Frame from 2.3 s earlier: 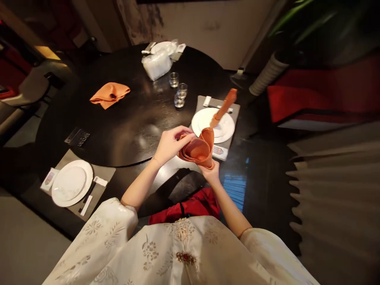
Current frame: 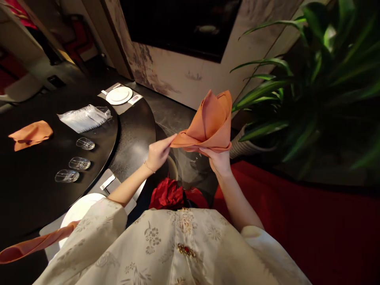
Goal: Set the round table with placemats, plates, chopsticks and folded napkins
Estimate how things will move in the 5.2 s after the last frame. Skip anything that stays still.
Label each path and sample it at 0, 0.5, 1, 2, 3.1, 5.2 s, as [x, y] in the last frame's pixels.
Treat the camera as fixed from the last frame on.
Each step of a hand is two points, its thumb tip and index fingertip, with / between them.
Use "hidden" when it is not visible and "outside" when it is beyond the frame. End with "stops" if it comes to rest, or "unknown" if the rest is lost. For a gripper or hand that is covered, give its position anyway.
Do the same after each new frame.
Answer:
orange cloth napkin, cone fold: [208, 127] [182, 135] [188, 156] [135, 181] [98, 171] [119, 163]
left hand: [171, 144]/[177, 136] [176, 153]/[173, 149] [173, 159]/[172, 154] [127, 174]/[129, 174] [91, 178]/[89, 175] [109, 170]/[105, 166]
right hand: [198, 147]/[210, 133] [185, 155]/[186, 138] [189, 148]/[190, 144] [149, 176]/[153, 168] [107, 155]/[109, 157] [122, 169]/[122, 169]

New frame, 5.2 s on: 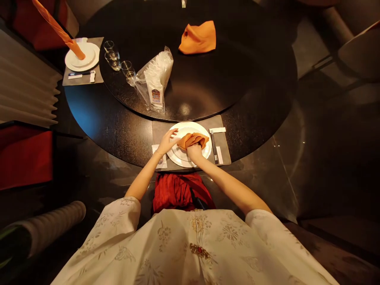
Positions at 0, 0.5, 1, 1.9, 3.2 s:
orange cloth napkin, cone fold: [193, 141] [191, 143] [191, 144] [161, 117] [161, 117]
clear drinking glass: [128, 72] [128, 72] [128, 72] [128, 72] [146, 120]
left hand: [180, 140]/[179, 131] [179, 151]/[182, 136] [162, 157]/[159, 144] [105, 134]/[107, 130] [121, 73]/[117, 63]

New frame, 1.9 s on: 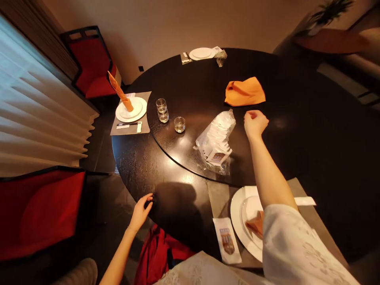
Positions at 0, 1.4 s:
clear drinking glass: [179, 124] [197, 183]
left hand: [151, 202]/[151, 195] [164, 125]/[160, 116]

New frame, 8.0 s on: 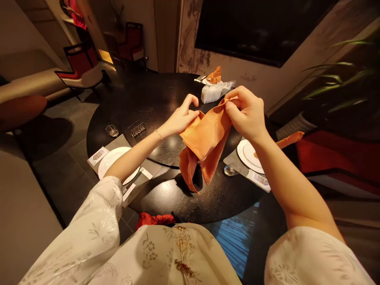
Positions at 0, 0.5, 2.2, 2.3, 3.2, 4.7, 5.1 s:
orange cloth napkin: [205, 142] [197, 169] [221, 131] [216, 123] [196, 81] [180, 129] [179, 137]
left hand: [200, 112]/[203, 110] [194, 155]/[192, 157] [175, 103]/[167, 98] [175, 97]/[167, 92] [172, 72]/[178, 69] [165, 147]/[164, 146] [162, 154]/[161, 154]
right hand: [227, 105]/[226, 105] [211, 169]/[213, 153] unknown

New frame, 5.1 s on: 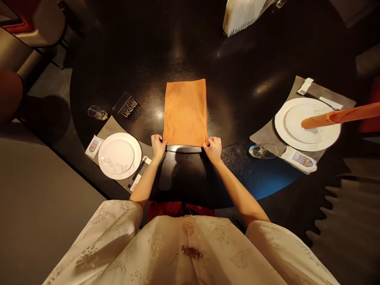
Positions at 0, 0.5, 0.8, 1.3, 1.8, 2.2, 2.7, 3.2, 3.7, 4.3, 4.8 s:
orange cloth napkin: [185, 113] [183, 122] [183, 118] [183, 117] [182, 126] [181, 134] [181, 128] [181, 128] [180, 132] [168, 133] [166, 132]
left hand: [165, 139]/[164, 139] [165, 154]/[168, 149] [165, 141]/[162, 140] [166, 139]/[164, 136] [163, 142]/[163, 138] [164, 156]/[168, 149] [162, 139]/[159, 134] [164, 139]/[162, 135] [158, 130]/[159, 133] [177, 149]/[180, 141] [161, 139]/[159, 136]
right hand: [205, 141]/[205, 145] [203, 153]/[200, 151] [205, 140]/[206, 138] [203, 136]/[204, 134] [200, 144]/[199, 144] [200, 153]/[198, 150] [200, 140]/[203, 133] [199, 137]/[202, 133] [202, 135]/[204, 138] [174, 138]/[178, 127] [168, 134]/[165, 133]

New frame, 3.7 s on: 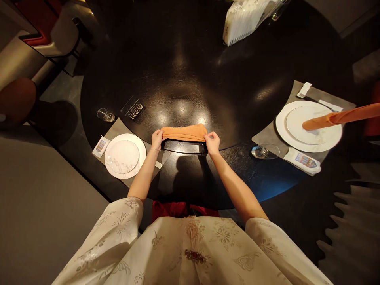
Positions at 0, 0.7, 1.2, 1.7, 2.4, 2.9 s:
orange cloth napkin: [184, 133] [172, 133] [171, 133] [179, 136] [180, 138] [178, 136]
left hand: [163, 131]/[164, 134] [181, 149]/[184, 141] [166, 140]/[163, 137] [175, 141]/[177, 137] [177, 146]/[177, 143] [174, 140]/[177, 139]
right hand: [205, 135]/[207, 139] [179, 138]/[182, 128] [172, 134]/[169, 134] [182, 143]/[180, 137] [182, 150]/[184, 149] [185, 134]/[184, 137]

